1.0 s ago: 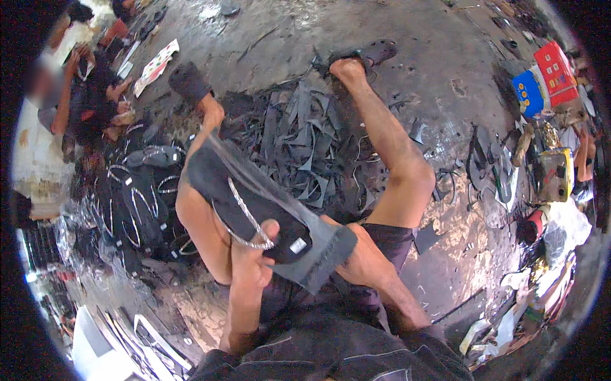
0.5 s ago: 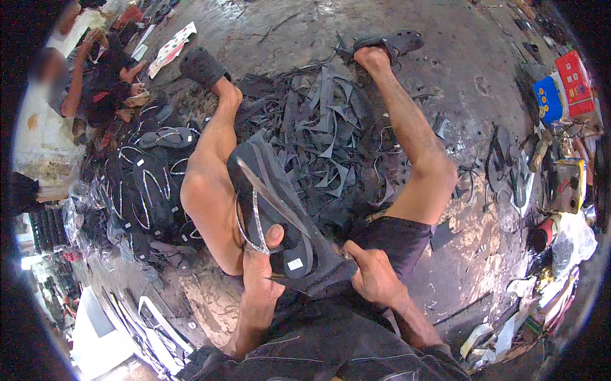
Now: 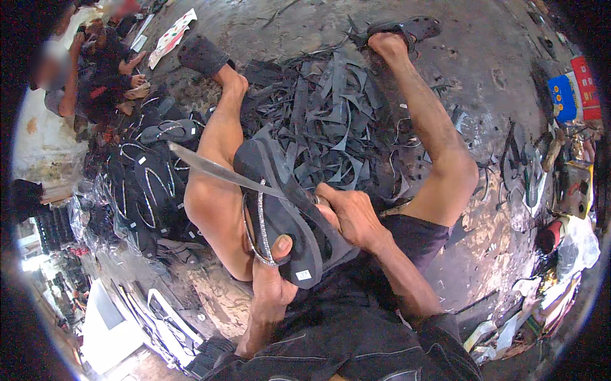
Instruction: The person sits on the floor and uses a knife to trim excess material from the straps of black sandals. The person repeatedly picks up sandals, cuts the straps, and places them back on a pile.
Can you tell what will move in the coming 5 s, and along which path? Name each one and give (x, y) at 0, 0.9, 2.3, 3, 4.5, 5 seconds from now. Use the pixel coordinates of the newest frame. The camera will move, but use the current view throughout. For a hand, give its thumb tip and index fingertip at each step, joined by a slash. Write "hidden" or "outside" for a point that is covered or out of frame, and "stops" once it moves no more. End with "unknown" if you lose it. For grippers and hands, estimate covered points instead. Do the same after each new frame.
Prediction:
black sandal with silver straps: (277, 217) (284, 265) (241, 186) (259, 207) (216, 190) (244, 186)
long knife: (246, 182) (288, 105) (357, 165) (291, 217) (342, 101) (327, 227)
left hand: (286, 239)/(288, 215) (261, 223)/(271, 204) (267, 190)/(268, 163) (310, 251)/(297, 217) (230, 218)/(215, 178) (255, 198)/(263, 176)
right hand: (312, 211)/(324, 200) (323, 224)/(319, 203) (386, 252)/(381, 234) (355, 258)/(366, 245) (341, 120)/(347, 127) (364, 279)/(366, 266)

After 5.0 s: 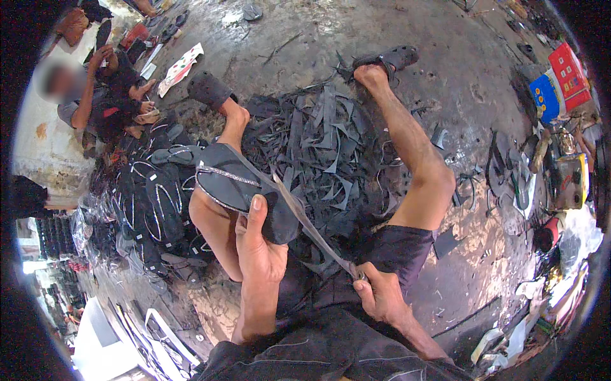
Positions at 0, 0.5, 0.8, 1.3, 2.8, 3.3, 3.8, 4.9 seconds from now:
black sandal with silver straps: (244, 192) (218, 225) hidden hidden hidden hidden hidden hidden
long knife: (317, 235) (387, 146) (513, 200) hidden (415, 260) (419, 255) (472, 305) (504, 223)
pile of black rubber scraps: (310, 152) (310, 152) (310, 152) (310, 152) (352, 73) (347, 35) stops
left hand: (253, 201)/(260, 186) (255, 250)/(232, 218) (136, 272)/(130, 268) (263, 192)/(239, 194) (372, 120)/(355, 95) (388, 170)/(398, 152) (250, 70)/(251, 50) (214, 119)/(207, 99)
right hand: (353, 282)/(356, 272) (389, 173)/(371, 183) (490, 204)/(489, 202) (426, 206)/(426, 199) (437, 237)/(438, 238) (436, 236)/(437, 236) (460, 298)/(460, 298) (494, 238)/(507, 242)

